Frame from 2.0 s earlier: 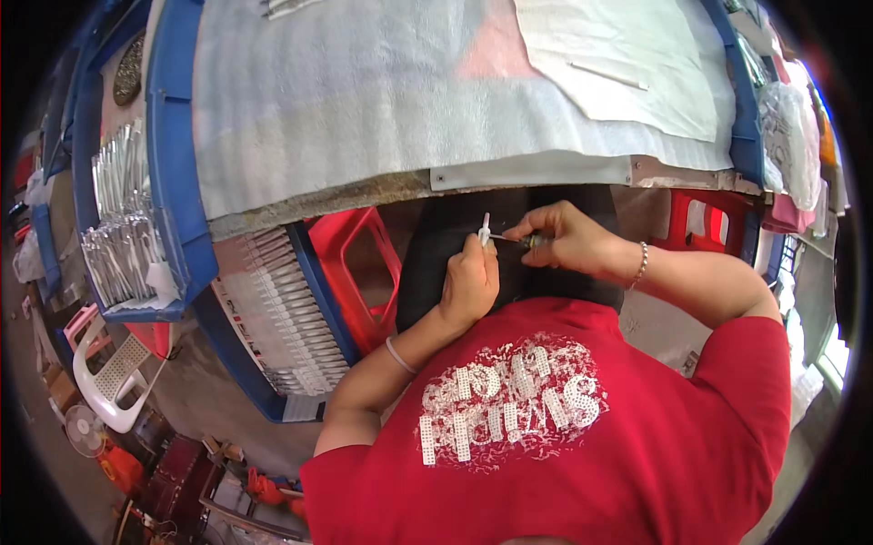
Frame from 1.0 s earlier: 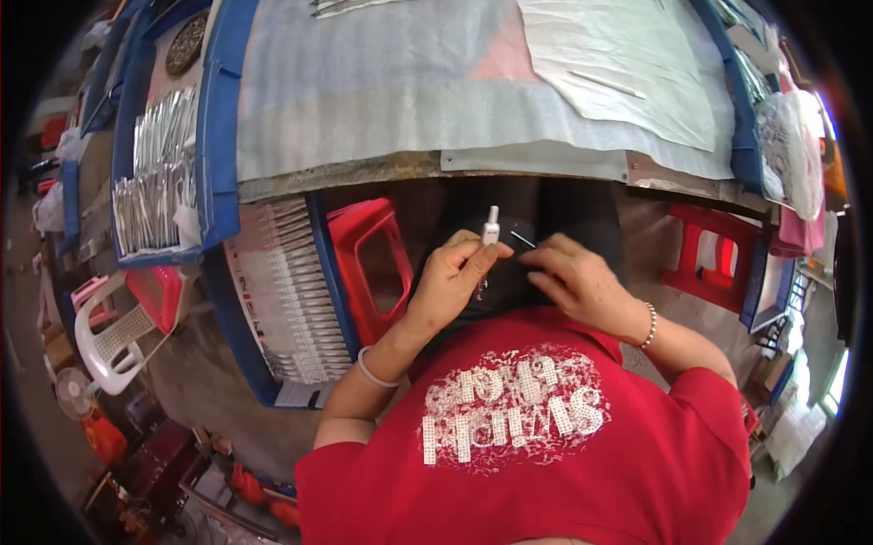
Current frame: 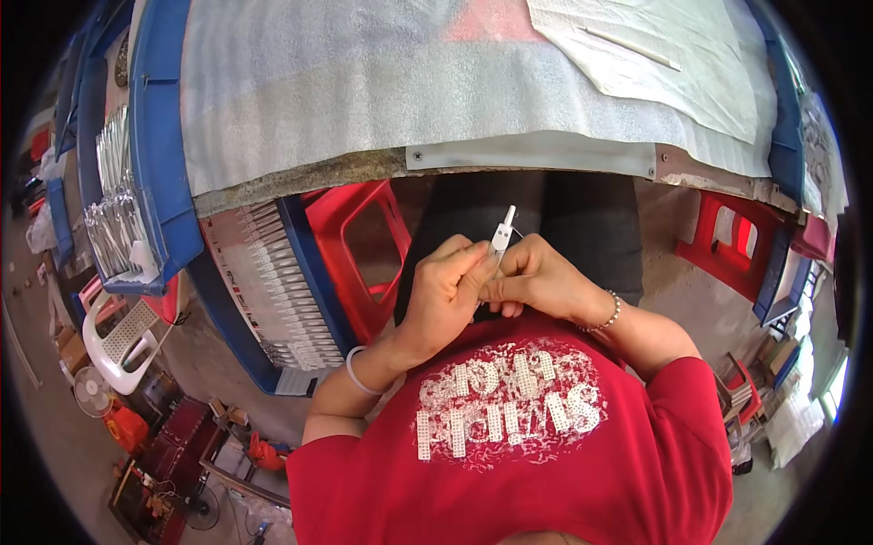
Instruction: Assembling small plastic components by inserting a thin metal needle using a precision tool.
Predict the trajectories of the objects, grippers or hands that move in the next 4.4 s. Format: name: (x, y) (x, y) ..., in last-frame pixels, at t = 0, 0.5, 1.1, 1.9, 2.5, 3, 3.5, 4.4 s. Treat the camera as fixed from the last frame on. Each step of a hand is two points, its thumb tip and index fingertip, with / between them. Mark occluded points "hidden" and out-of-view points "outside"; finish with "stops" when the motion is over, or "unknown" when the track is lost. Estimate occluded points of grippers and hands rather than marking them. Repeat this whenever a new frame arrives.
silver drawing compass with white head: (498, 249) (489, 265) (476, 265) (482, 252) (486, 245) (491, 240) (485, 234) (481, 238)
small screwdriver with taped handle: (520, 236) (526, 242) (513, 229) (540, 271) (532, 259) (503, 245) (531, 249) (527, 255)
left hand: (491, 261)/(493, 258) (481, 276)/(482, 270) (467, 250)/(506, 246) (492, 255)/(505, 262) (494, 253)/(502, 259) (496, 250)/(489, 255) (489, 242)/(488, 241) (489, 246)/(497, 256)
right hand: (479, 290)/(493, 304) (472, 301)/(490, 317) (469, 287)/(467, 297) (558, 298)/(549, 262) (547, 274)/(531, 241) (547, 281)/(523, 244) (527, 267)/(516, 242) (545, 268)/(527, 240)

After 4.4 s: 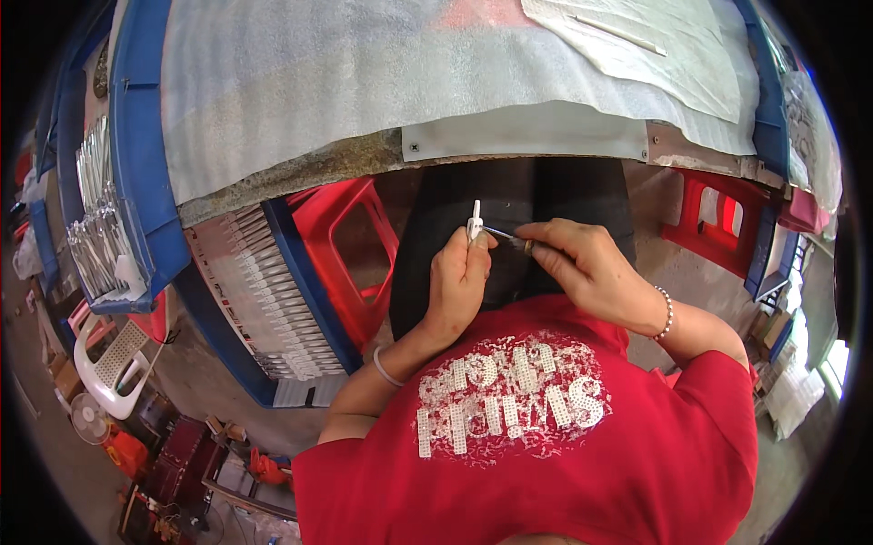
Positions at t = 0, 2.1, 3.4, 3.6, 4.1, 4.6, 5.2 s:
silver drawing compass with white head: (473, 232) (483, 223) stops
small screwdriver with taped handle: (524, 245) (512, 236) (535, 232) (515, 235) (505, 233) (525, 230) (529, 228)
right hand: (542, 257)/(523, 230) (546, 269)/(523, 237) (541, 253)/(525, 229) (554, 272)/(532, 235) (546, 266)/(522, 232) (531, 246)/(513, 221) (536, 253)/(507, 224)

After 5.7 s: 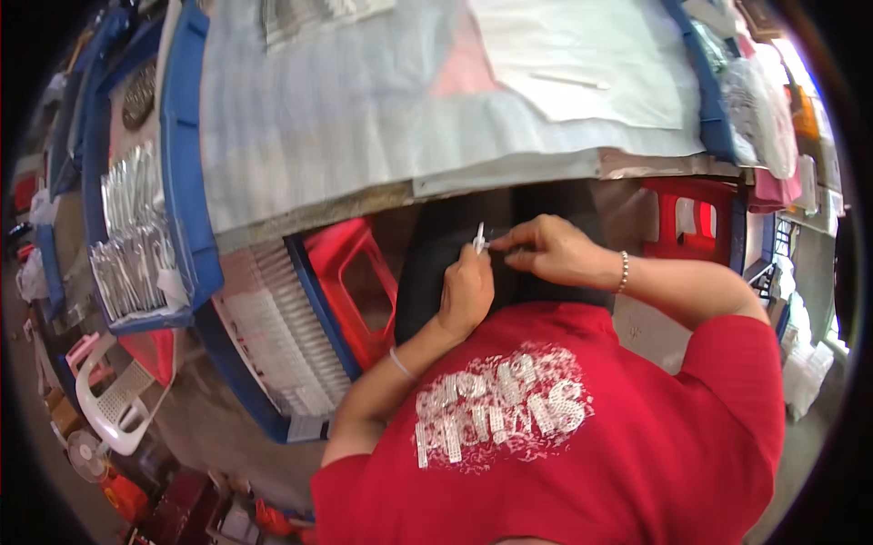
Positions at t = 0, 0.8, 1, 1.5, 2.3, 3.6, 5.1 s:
silver drawing compass with white head: (479, 245) (529, 267) (528, 270) (498, 298) hidden (498, 278) (487, 274)
small screwdriver with taped handle: (516, 248) (543, 277) stops
small white wiping cloth: hidden hidden hidden (512, 294) (533, 288) (746, 164) hidden
left hand: (482, 255)/(481, 259) (527, 282)/(515, 279) (529, 285)/(515, 282) (513, 304)/(508, 292) (515, 288)/(513, 272) (505, 291)/(519, 280) (481, 284)/(480, 275)
right hand: (511, 262)/(496, 247) (723, 132)/(722, 127) (747, 141)/(746, 126) (545, 271)/(553, 268) (547, 266)/(534, 251) (745, 162)/(746, 145) (478, 312)/(485, 323)

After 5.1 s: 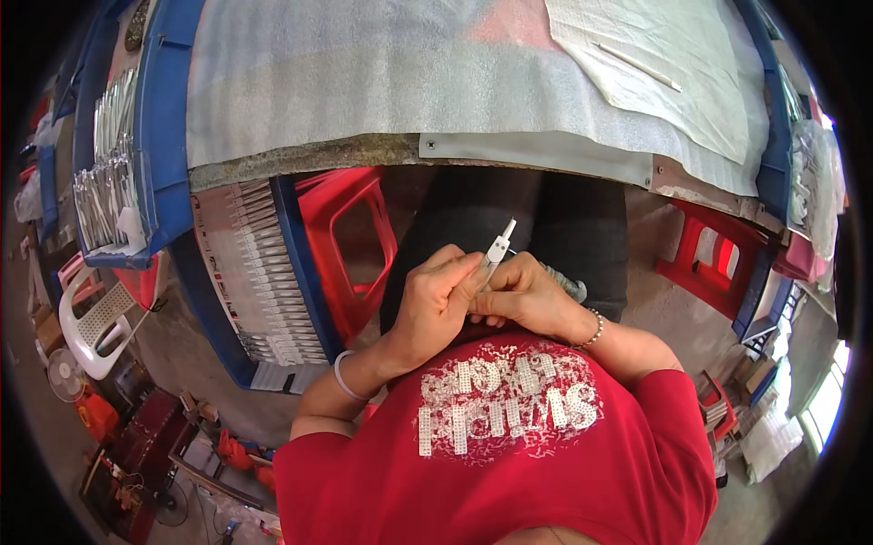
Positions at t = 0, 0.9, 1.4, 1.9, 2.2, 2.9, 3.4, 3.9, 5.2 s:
silver drawing compass with white head: (492, 262) (478, 249) (468, 257) (462, 268) (459, 272) (413, 267) (354, 265) (249, 327) hidden
left hand: (483, 273)/(485, 261) (465, 261)/(469, 249) (457, 273)/(460, 257) (452, 283)/(455, 266) (454, 276)/(465, 258) (395, 273)/(425, 270) (350, 272)/(372, 272) (352, 307)/(342, 295) (363, 308)/(352, 296)
right hand: (472, 303)/(476, 316) (455, 295)/(454, 305) (449, 302)/(453, 313) (447, 311)/(448, 321) (448, 306)/(447, 315) (474, 294)/(466, 283) (369, 322)/(356, 315) (229, 325)/(231, 315) (257, 318)/(250, 313)

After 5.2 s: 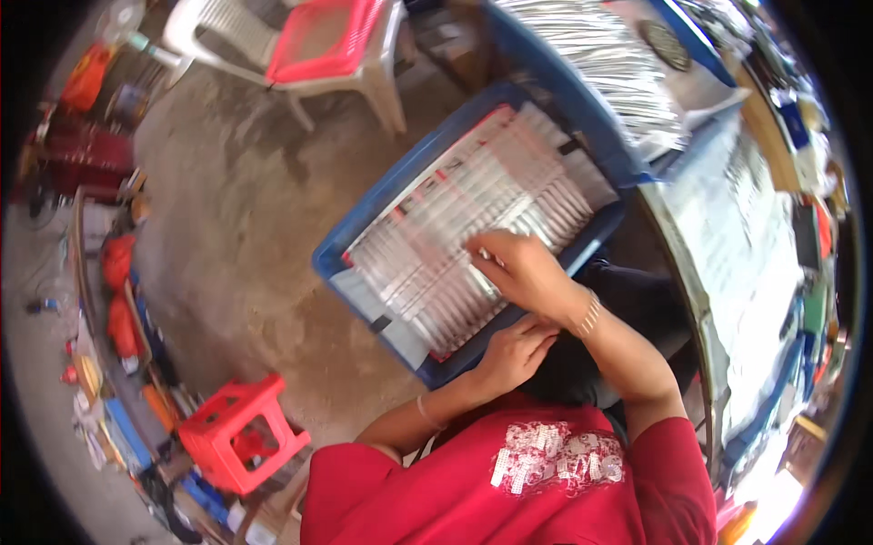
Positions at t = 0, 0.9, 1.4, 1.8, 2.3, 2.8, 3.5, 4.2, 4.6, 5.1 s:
small screwdriver with taped handle: hidden (624, 373) (629, 377) (630, 379) (677, 410) (657, 423) (655, 417) (655, 418) (656, 418) hidden
silver drawing compass with white head: hidden hidden (747, 170) (775, 183) (686, 393) (662, 398) (659, 393) (660, 392) (661, 391) (668, 384)
left hand: (550, 345)/(555, 331) (748, 177)/(759, 177) (740, 165)/(745, 169) (764, 184)/(777, 187) (684, 396)/(696, 381) unknown
right hand: (480, 261)/(474, 249) (617, 383)/(620, 379) (622, 384)/(624, 381) (624, 385)/(627, 382) (673, 402)/(681, 394) (653, 410)/(665, 405) (650, 407)/(661, 402) unknown

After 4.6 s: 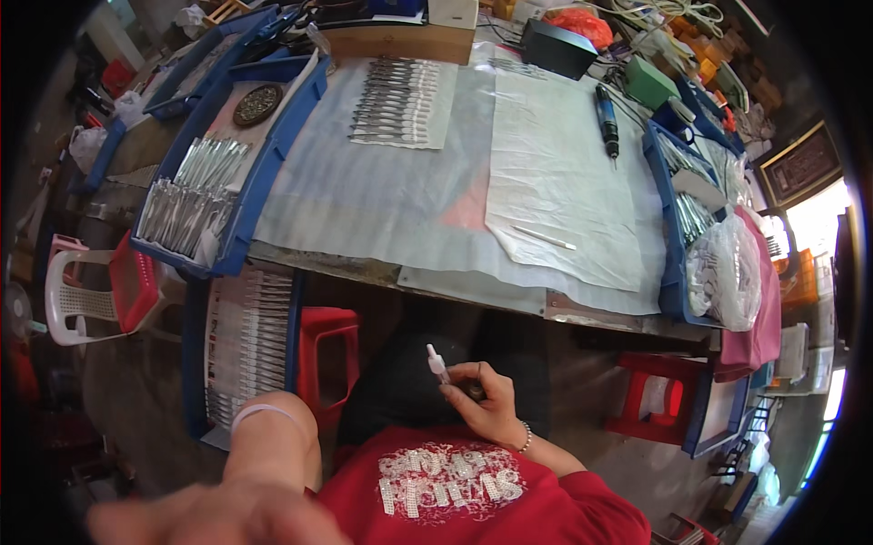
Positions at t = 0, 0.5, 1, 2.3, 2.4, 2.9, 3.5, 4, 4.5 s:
small screwdriver with taped handle: (476, 388) hidden hidden (464, 359) (466, 358) (468, 394) (465, 346) (443, 350) (449, 378)
silver drawing compass with white head: (439, 368) (466, 347) (460, 355) (429, 397) (429, 397) (423, 374) (426, 386) (425, 387) (407, 352)
right hand: (443, 388)/(450, 373) (469, 366)/(473, 358) (462, 379)/(465, 367) (448, 356)/(443, 360) (448, 357)/(443, 360) (474, 411)/(469, 379) (459, 353)/(453, 341) (438, 356)/(430, 353) (463, 399)/(456, 370)

